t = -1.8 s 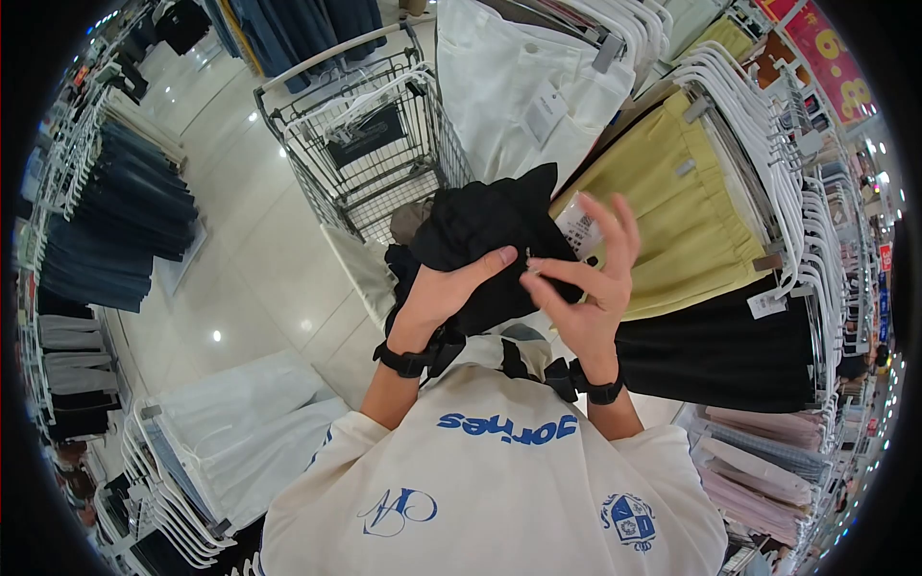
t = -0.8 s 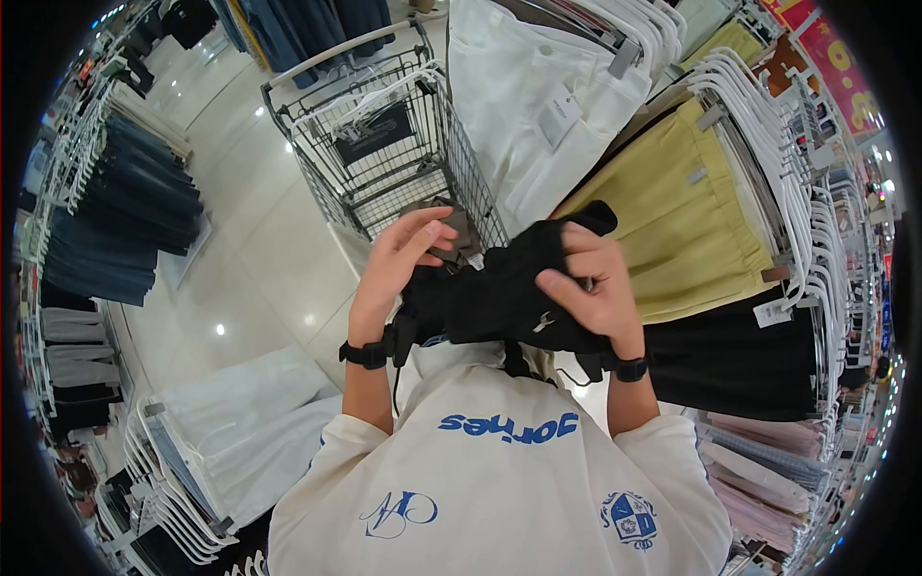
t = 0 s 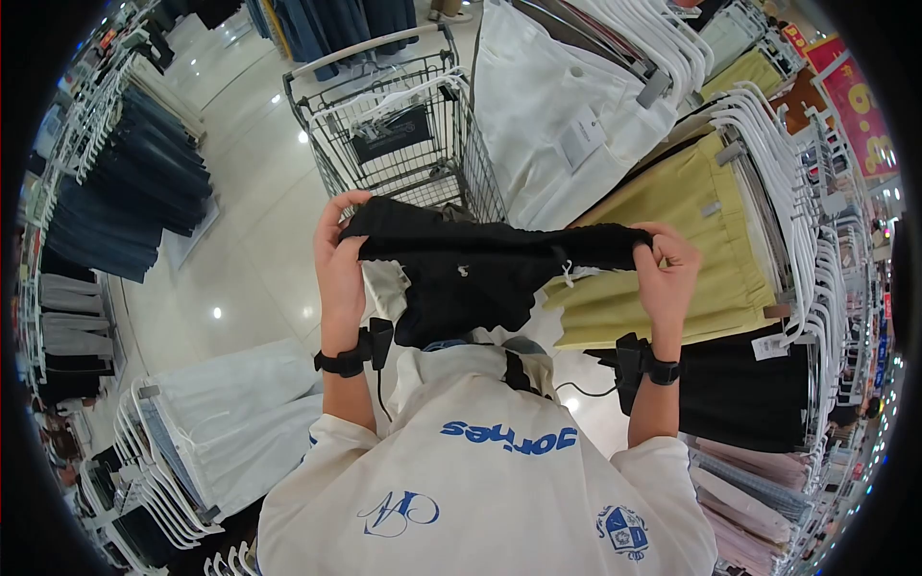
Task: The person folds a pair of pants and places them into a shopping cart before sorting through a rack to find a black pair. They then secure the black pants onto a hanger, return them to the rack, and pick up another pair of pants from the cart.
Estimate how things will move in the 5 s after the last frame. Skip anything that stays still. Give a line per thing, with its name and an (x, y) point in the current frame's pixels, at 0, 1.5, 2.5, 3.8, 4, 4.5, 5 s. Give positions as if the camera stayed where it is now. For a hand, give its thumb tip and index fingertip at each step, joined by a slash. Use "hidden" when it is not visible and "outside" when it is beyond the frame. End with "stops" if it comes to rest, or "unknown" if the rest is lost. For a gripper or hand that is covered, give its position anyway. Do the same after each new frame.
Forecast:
black shorts: (475, 271) (408, 267) (415, 280) (427, 312) (428, 310) (425, 298) (515, 301)
white clip hanger: (396, 96) (384, 78) (371, 71) (389, 65) (396, 59) (372, 88) (719, 290)
left hand: (366, 235)/(369, 195) (351, 288)/(353, 284) (363, 300)/(365, 295) (365, 327)/(367, 321) (367, 315)/(370, 309) (348, 263)/(351, 240) (511, 212)/(517, 153)
right hand: (644, 248)/(657, 265) (429, 94)/(434, 80) (399, 47)/(402, 57) (408, 29)/(409, 37) (415, 27)/(417, 35) (530, 65)/(503, 68) (713, 321)/(703, 304)

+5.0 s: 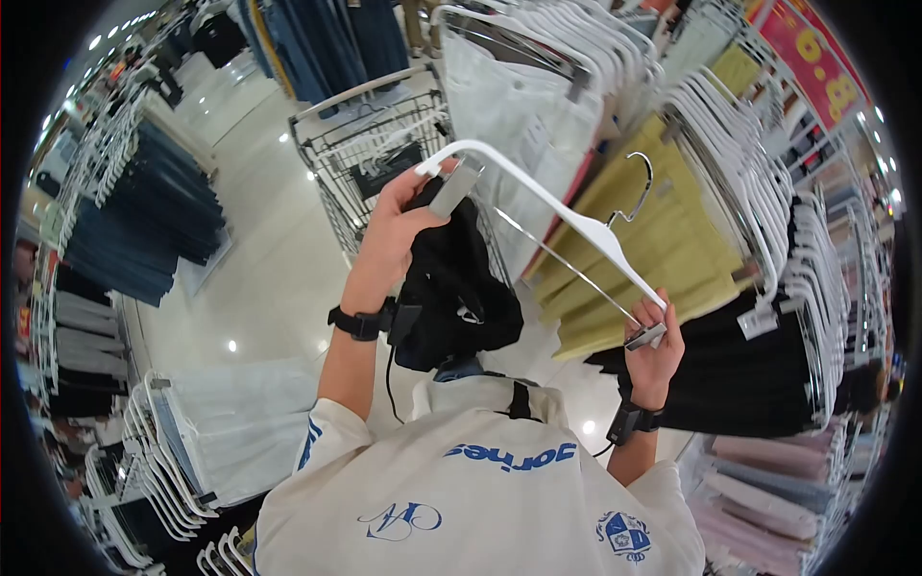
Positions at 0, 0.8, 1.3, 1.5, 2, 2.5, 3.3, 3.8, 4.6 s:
black shorts: (454, 288) (636, 387) (661, 456) (659, 459) (712, 474) (693, 522) (689, 533) (663, 468) (607, 395)
white clip hanger: (569, 230) (687, 367) (708, 440) (709, 432) (757, 509) outside outside (715, 524) (662, 472)
left hand: (442, 214)/(448, 168) (714, 311)/(698, 317) (729, 433)/(719, 423) (710, 450)/(714, 429) (709, 419)/(729, 423) (721, 479)/(730, 492) (710, 507)/(709, 496) (699, 410)/(691, 397) (638, 344)/(654, 338)
right hand: (672, 305)/(657, 289) (664, 417)/(654, 408) (676, 432)/(711, 402) (690, 431)/(704, 417) (747, 494)/(760, 488) outside/(735, 568) outside/(728, 575) (697, 522)/(720, 502) (657, 450)/(669, 444)

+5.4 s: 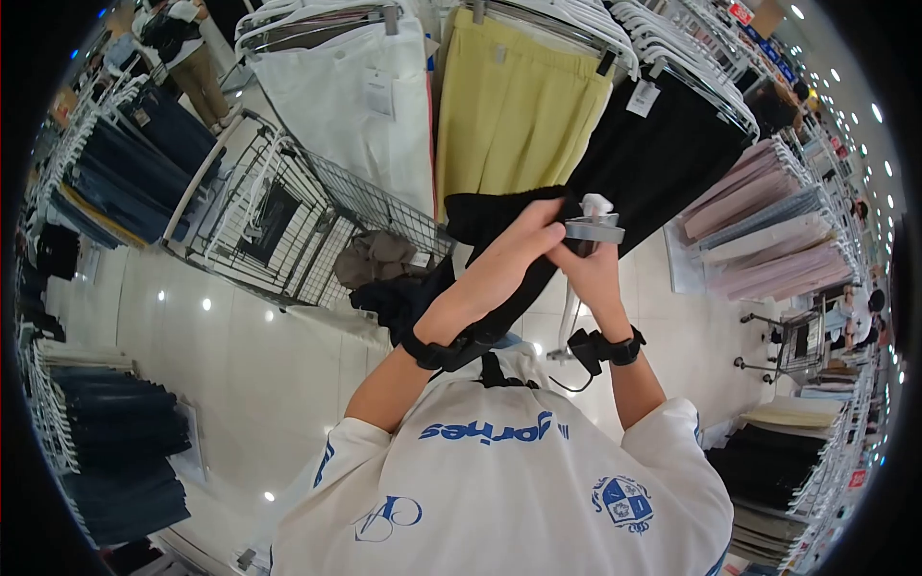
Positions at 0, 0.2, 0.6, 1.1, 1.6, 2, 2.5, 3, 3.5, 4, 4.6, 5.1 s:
black shorts: (497, 238) (513, 279) (572, 261) (555, 216) (507, 188) (517, 231) (523, 285) (507, 291) (500, 286) (502, 279) (502, 280) (510, 279)
white clip hanger: (579, 274) (591, 251) (709, 209) (679, 273) (653, 298) (637, 288) (622, 267) (590, 257) (586, 254) (598, 259) (598, 266) (605, 264)
left hand: (561, 229)/(570, 204) (516, 233)/(527, 199) (509, 228)/(514, 220) (462, 137)/(485, 134) (493, 128)/(514, 128) (542, 183)/(548, 187) (562, 238)/(551, 237) (558, 247)/(568, 228) (552, 247)/(555, 222) (539, 233)/(539, 232) (549, 241)/(544, 239) (554, 236)/(558, 235)
right hand: (543, 243)/(562, 211) (557, 225)/(568, 196) (649, 231)/(639, 183) (670, 229)/(685, 211) (642, 256)/(647, 244) (675, 240)/(629, 234) (621, 234)/(603, 230) (554, 253)/(574, 238) (566, 254)/(588, 246) (589, 252)/(608, 252) (587, 256)/(601, 256) (613, 244)/(623, 253)

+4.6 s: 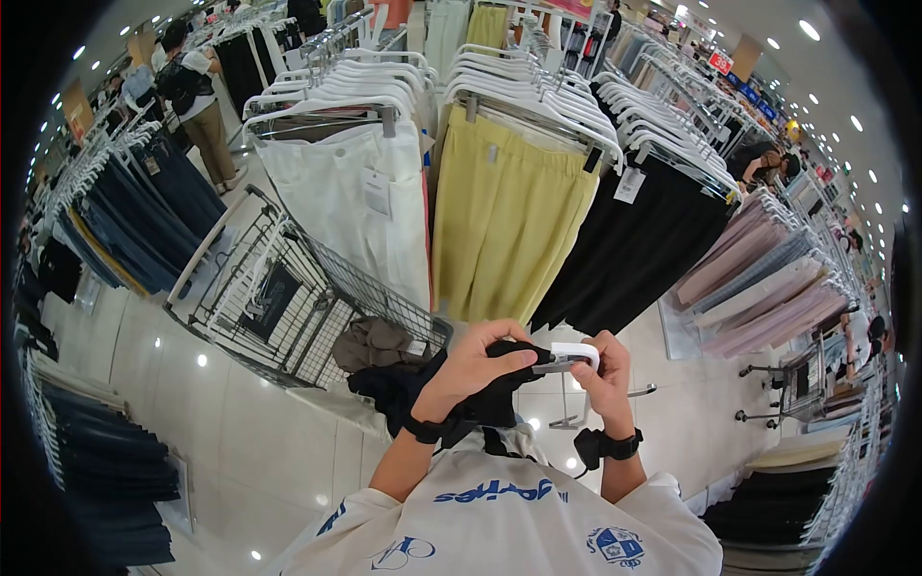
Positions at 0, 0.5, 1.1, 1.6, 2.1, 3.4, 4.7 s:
black shorts: (490, 392) (498, 391) (491, 404) (491, 397) (497, 409) stops
white clip hanger: (579, 374) (585, 374) (571, 371) (568, 321) (584, 351) (499, 336) (499, 364)
left hand: (533, 356)/(529, 353) (538, 352)/(542, 350) (543, 362)/(535, 355) (544, 351)/(527, 336) (537, 399)/(529, 373) (374, 350)/(394, 358) (486, 377)/(488, 354)
right hand: (569, 367)/(583, 364) (592, 357)/(603, 360) (562, 358)/(579, 354) (573, 375)/(578, 362) (506, 388)/(500, 346) (605, 384)/(600, 346) (516, 380)/(528, 369)

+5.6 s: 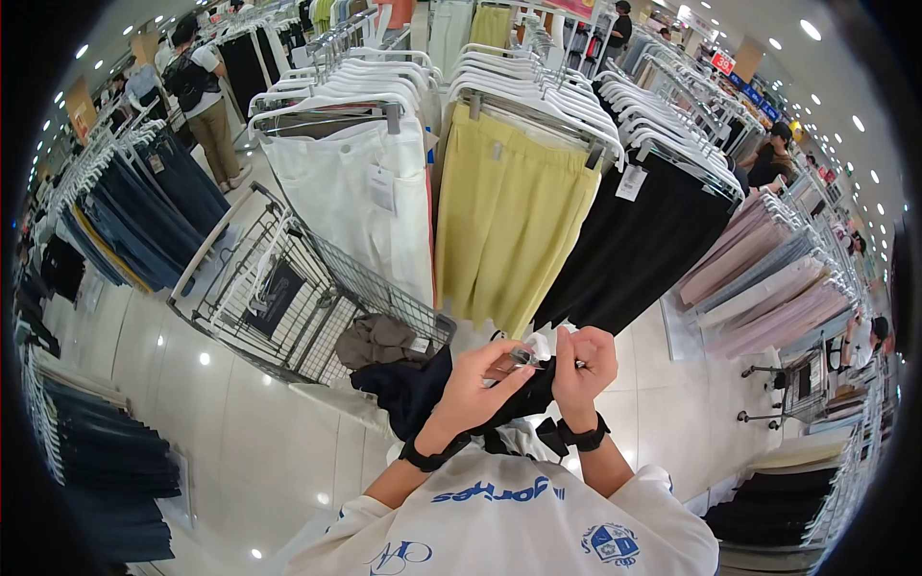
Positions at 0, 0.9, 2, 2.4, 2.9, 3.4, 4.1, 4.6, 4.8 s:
black shorts: (521, 396) (508, 386) (513, 386) (511, 378) (512, 385) (511, 382) (478, 303) (539, 216) (545, 210)
white clip hanger: (530, 353) (515, 344) (516, 351) (508, 348) (525, 347) (464, 355) (499, 272) (544, 209) (549, 203)
left hand: (526, 372)/(528, 353) (499, 346)/(511, 330) (520, 349)/(524, 338) (515, 338)/(518, 326) (521, 347)/(526, 335) (537, 360)/(545, 344) (575, 299)/(576, 279) (605, 251)/(612, 235) (609, 244)/(616, 229)
right hand: (560, 331)/(573, 337) (553, 317)/(565, 323) (555, 326)/(550, 326) (544, 352)/(545, 346) (546, 353)/(550, 353) (555, 326)/(540, 345) (574, 272)/(565, 287) (615, 230)/(604, 229) (617, 223)/(608, 225)

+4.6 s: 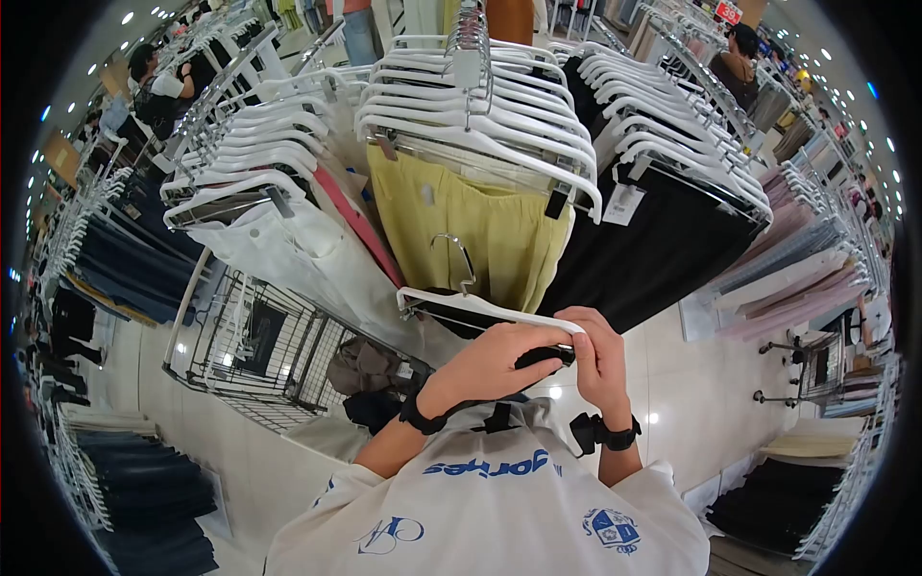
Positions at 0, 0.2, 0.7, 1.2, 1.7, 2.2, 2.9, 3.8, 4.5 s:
black shorts: (468, 320) (476, 310) (544, 302) (544, 313) (522, 302) (499, 262) (492, 261) (489, 259) (456, 259)
white clip hanger: (475, 308) (482, 299) (530, 257) (533, 265) (493, 221) (484, 157) (471, 160) (468, 151) (472, 144)
left hand: (555, 369)/(571, 339) (564, 356)/(579, 326) (469, 270)/(476, 251) (441, 255)/(434, 241) (416, 228)/(383, 222) (408, 168)/(382, 164) (393, 160)/(371, 151) (393, 155)/(373, 145) (385, 380)/(375, 367)
right hand: (576, 331)/(562, 326) (580, 319)/(570, 316) (641, 280)/(614, 287) (679, 290)/(641, 293) (640, 241)/(615, 250) (629, 170)/(592, 164) (618, 186)/(582, 183) (605, 173)/(575, 167) (525, 304)/(522, 306)

